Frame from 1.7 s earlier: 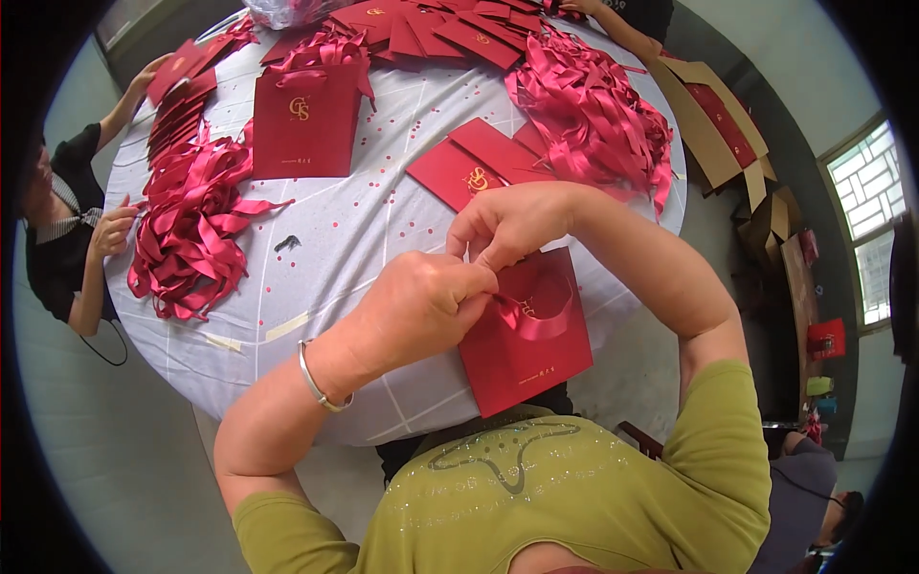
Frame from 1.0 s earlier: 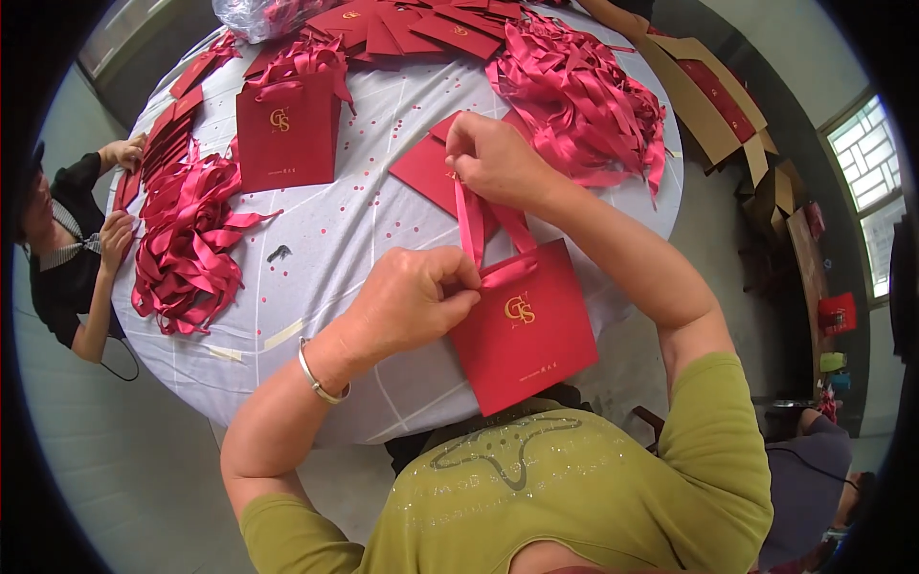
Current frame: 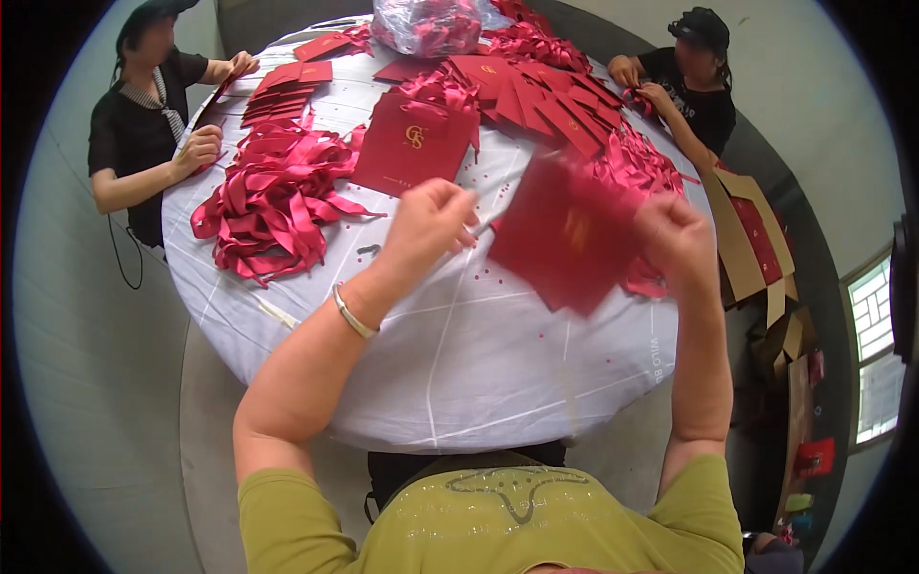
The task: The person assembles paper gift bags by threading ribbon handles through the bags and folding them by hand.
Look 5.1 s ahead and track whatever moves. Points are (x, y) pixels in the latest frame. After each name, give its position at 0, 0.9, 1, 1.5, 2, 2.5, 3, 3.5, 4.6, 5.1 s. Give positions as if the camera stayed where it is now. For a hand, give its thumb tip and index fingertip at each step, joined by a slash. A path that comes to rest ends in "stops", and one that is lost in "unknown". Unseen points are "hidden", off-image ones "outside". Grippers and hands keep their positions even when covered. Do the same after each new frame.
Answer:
red gift bag with ribbon handles: (567, 237) (410, 154) (412, 155) (411, 155) (405, 150) (395, 146) (396, 152) (405, 160) stops
flat red paper gift bag: (543, 243) (543, 243) (543, 243) (543, 243) (543, 243) (543, 243) (543, 243) (543, 243) (510, 288) (512, 337)
left hand: (471, 197)/(470, 210) (444, 204)/(409, 179) (444, 204)/(417, 179) (450, 221)/(433, 169) (421, 205)/(397, 154) (396, 194)/(376, 145) (394, 206)/(385, 152) (409, 217)/(399, 160) (486, 289)/(494, 255) (484, 255)/(495, 217)
right hand: (633, 216)/(633, 215) (470, 135)/(473, 124) (491, 148)/(494, 136) (520, 270)/(529, 245) (518, 276)/(525, 258) (523, 279)/(528, 274) (528, 284)/(530, 282) (533, 293)/(532, 288) (526, 354)/(523, 336) (544, 297)/(546, 293)

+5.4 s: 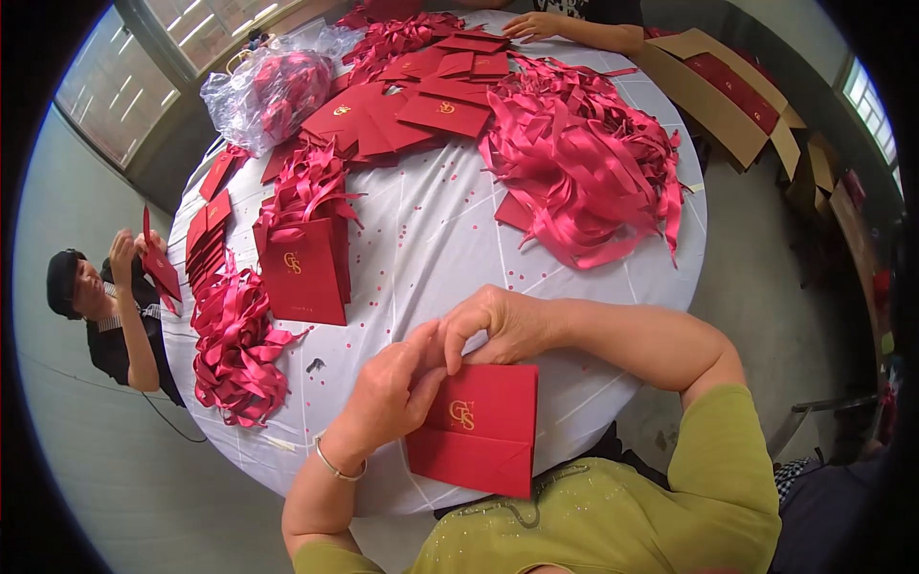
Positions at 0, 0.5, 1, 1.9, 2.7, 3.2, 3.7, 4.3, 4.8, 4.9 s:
pink satin ribbon: hidden hidden hidden hidden (554, 275) (543, 293) (544, 311) (492, 377) (524, 353) (524, 355)
left hand: (436, 372)/(433, 322) (444, 399)/(446, 376) (445, 391)/(440, 378) (436, 379)/(422, 369) (447, 378)/(454, 378) (446, 376)/(452, 374) (452, 377)/(457, 374) (454, 389)/(447, 374) (458, 399)/(449, 387) (457, 396)/(446, 384)
right hand: (462, 373)/(461, 372) (478, 392)/(466, 384) (484, 392)/(474, 374) (524, 225)/(534, 215) (475, 346)/(467, 340) (477, 367)/(464, 364) (474, 379)/(470, 374) (451, 364)/(451, 359) (464, 386)/(456, 386) (460, 383)/(452, 380)

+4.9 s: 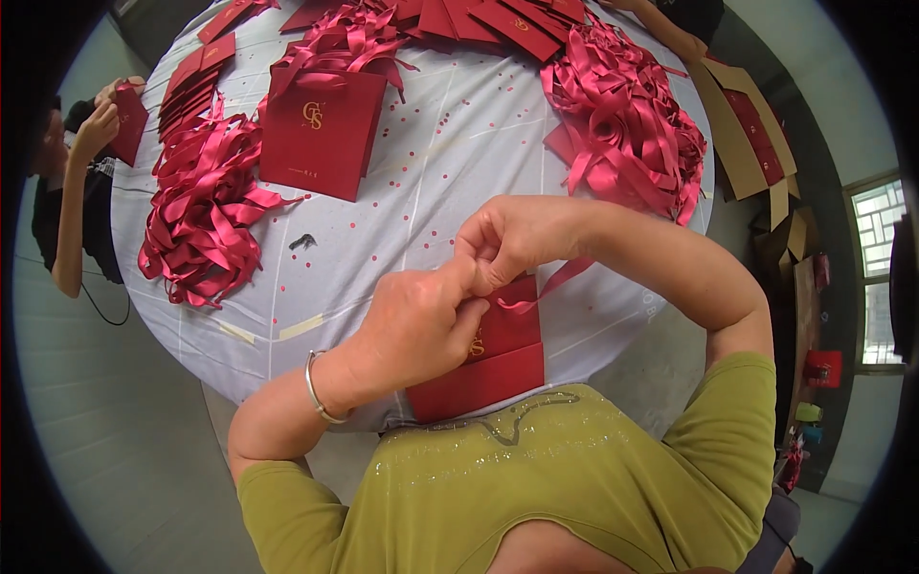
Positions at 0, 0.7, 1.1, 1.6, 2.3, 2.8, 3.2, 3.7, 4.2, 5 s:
pink satin ribbon: (554, 281) (500, 297) (540, 294) (582, 266) (481, 268) (473, 263) (467, 255) (466, 254) (473, 257) (517, 297)
left hand: (477, 306)/(475, 290) (471, 289)/(463, 276) (474, 286)/(464, 275) (472, 280)/(463, 273) (444, 292)/(459, 276) (423, 293)/(436, 296) (427, 293)/(433, 296) (431, 292)/(434, 297) (428, 294)/(431, 301) (435, 309)/(441, 302)
right hand: (478, 293)/(470, 287) (537, 289)/(532, 256) (580, 315)/(573, 295) (676, 296)/(671, 237) (500, 278)/(497, 274) (500, 281)/(491, 270) (461, 307)/(460, 299) (458, 308)/(462, 307) (445, 311)/(449, 305) (508, 256)/(487, 233)

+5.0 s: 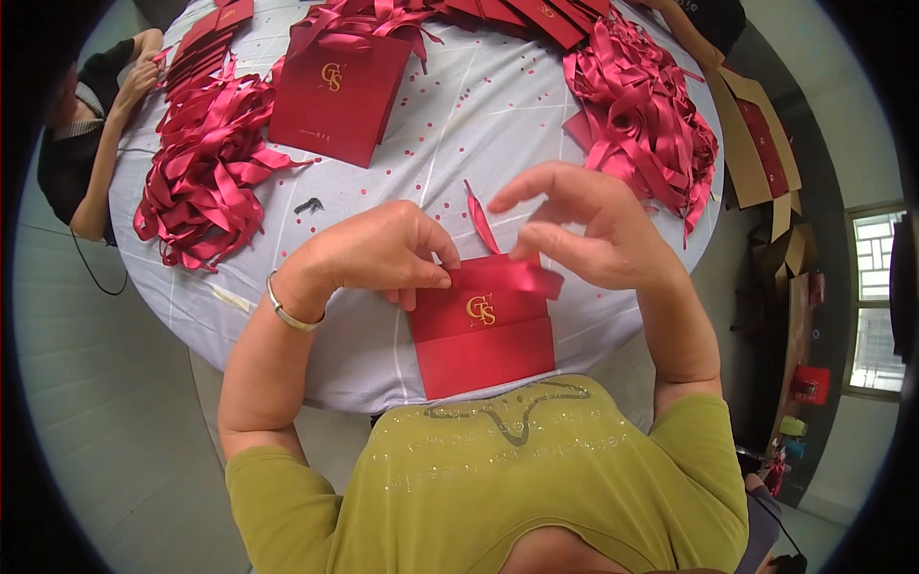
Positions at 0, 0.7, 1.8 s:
pink satin ribbon: (528, 278) (525, 320) (487, 275)
right hand: (528, 233)/(507, 208) (457, 251)/(457, 245) (454, 198)/(456, 194)

